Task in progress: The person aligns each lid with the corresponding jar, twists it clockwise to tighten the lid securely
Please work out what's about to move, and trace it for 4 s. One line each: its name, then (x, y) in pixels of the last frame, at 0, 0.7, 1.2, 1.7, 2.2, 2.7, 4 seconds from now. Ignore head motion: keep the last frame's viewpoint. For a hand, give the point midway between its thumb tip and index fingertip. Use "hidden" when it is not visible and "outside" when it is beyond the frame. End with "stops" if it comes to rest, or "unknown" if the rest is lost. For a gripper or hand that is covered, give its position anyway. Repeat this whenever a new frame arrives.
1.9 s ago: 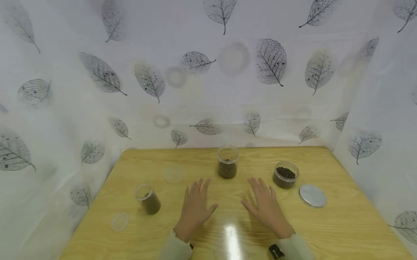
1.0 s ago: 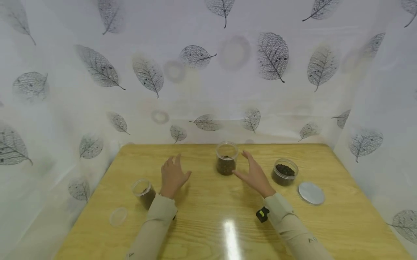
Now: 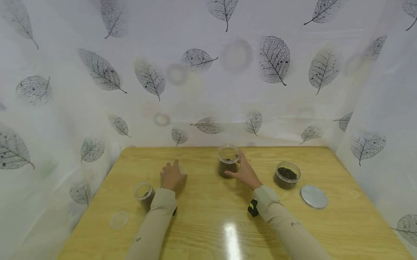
large clear jar with dark contents: (228, 163) (228, 163) (228, 164) (228, 164) (228, 164) (230, 165) (238, 174)
large clear plastic lid: (176, 171) (176, 171) (177, 172) (179, 171) (185, 169) (192, 168) (203, 177)
left hand: (181, 168) (180, 170) (180, 170) (185, 167) (190, 165) (196, 166) (209, 173)
right hand: (231, 160) (229, 161) (230, 161) (230, 161) (229, 162) (230, 165) (240, 177)

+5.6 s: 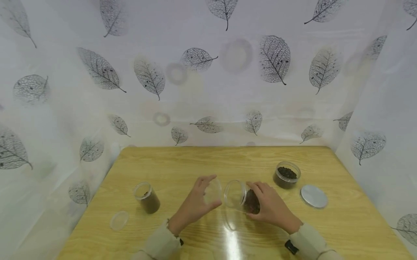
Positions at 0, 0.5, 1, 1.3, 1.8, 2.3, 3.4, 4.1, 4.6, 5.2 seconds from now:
large clear jar with dark contents: (244, 197) (244, 198) (245, 198) (245, 198) (245, 197) (245, 198) (247, 199) (248, 199) (251, 200) (254, 201)
large clear plastic lid: (213, 191) (222, 191) (231, 192) (233, 191) (233, 191) (233, 191) (236, 193) (235, 194) (238, 195) (245, 198)
left hand: (219, 189) (228, 190) (235, 190) (236, 190) (237, 189) (237, 189) (238, 193) (236, 194) (239, 197) (244, 200)
right hand: (247, 200) (246, 200) (247, 199) (247, 200) (247, 199) (247, 199) (249, 201) (251, 201) (253, 203) (257, 203)

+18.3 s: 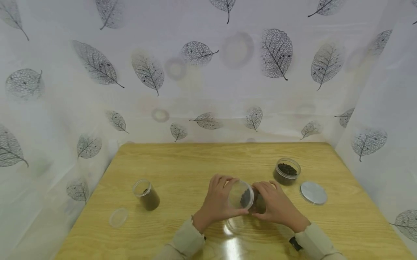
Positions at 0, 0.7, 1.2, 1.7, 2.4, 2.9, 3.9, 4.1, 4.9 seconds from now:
large clear jar with dark contents: (250, 199) (249, 198) (250, 199) (252, 198) (247, 198) (242, 195) (225, 162) (224, 160) (224, 156)
large clear plastic lid: (240, 196) (239, 196) (240, 197) (245, 196) (244, 198) (242, 192) (226, 154) (225, 151) (225, 148)
left hand: (243, 197) (243, 198) (244, 200) (243, 199) (239, 199) (239, 195) (220, 159) (218, 156) (217, 154)
right hand: (253, 201) (252, 201) (253, 201) (255, 201) (252, 201) (248, 197) (230, 163) (229, 160) (229, 156)

